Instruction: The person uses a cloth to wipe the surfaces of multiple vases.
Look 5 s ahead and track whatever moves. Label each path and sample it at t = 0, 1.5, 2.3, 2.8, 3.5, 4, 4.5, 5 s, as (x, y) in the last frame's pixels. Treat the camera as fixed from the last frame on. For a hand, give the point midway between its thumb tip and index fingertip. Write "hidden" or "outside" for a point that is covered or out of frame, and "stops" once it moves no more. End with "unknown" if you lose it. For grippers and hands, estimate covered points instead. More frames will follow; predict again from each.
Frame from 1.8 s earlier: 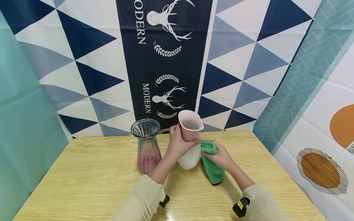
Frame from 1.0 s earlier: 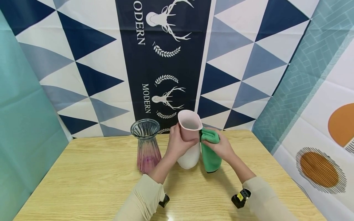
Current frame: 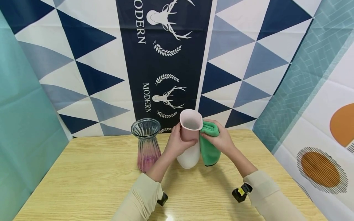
green cloth: (210, 144) (211, 158) (212, 158) (211, 147) (211, 143) (210, 143) (210, 146) (210, 153)
right hand: (209, 127) (209, 141) (210, 141) (212, 131) (211, 126) (209, 127) (208, 130) (209, 136)

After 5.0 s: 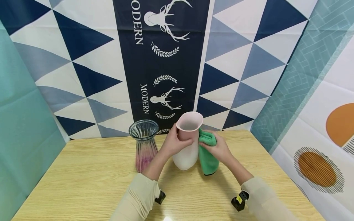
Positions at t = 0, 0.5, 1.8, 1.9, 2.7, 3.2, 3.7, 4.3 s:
green cloth: (209, 153) (209, 158) (211, 158) (211, 155) (210, 144) (210, 145) (211, 149) (212, 153)
right hand: (207, 137) (207, 142) (208, 141) (208, 139) (208, 128) (208, 128) (208, 132) (207, 137)

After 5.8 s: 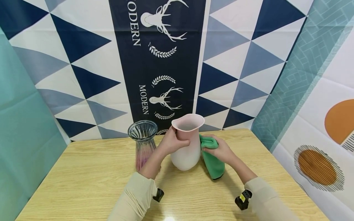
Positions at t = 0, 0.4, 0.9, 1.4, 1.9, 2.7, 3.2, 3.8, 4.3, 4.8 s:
green cloth: (213, 158) (211, 148) (210, 145) (209, 143) (210, 147) (211, 152) (212, 158) (216, 164) (217, 162) (224, 151)
right hand: (208, 142) (209, 133) (208, 128) (207, 127) (207, 130) (207, 137) (207, 143) (209, 150) (210, 150) (214, 152)

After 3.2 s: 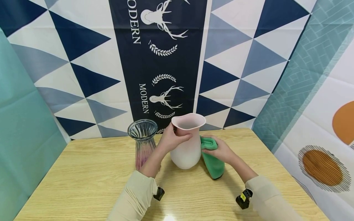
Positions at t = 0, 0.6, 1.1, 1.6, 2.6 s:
green cloth: (212, 158) (216, 164) (218, 162) (225, 151) (224, 158)
left hand: (193, 127) (193, 128) (193, 129) (191, 132) (185, 140)
right hand: (208, 143) (209, 150) (211, 150) (215, 152) (212, 163)

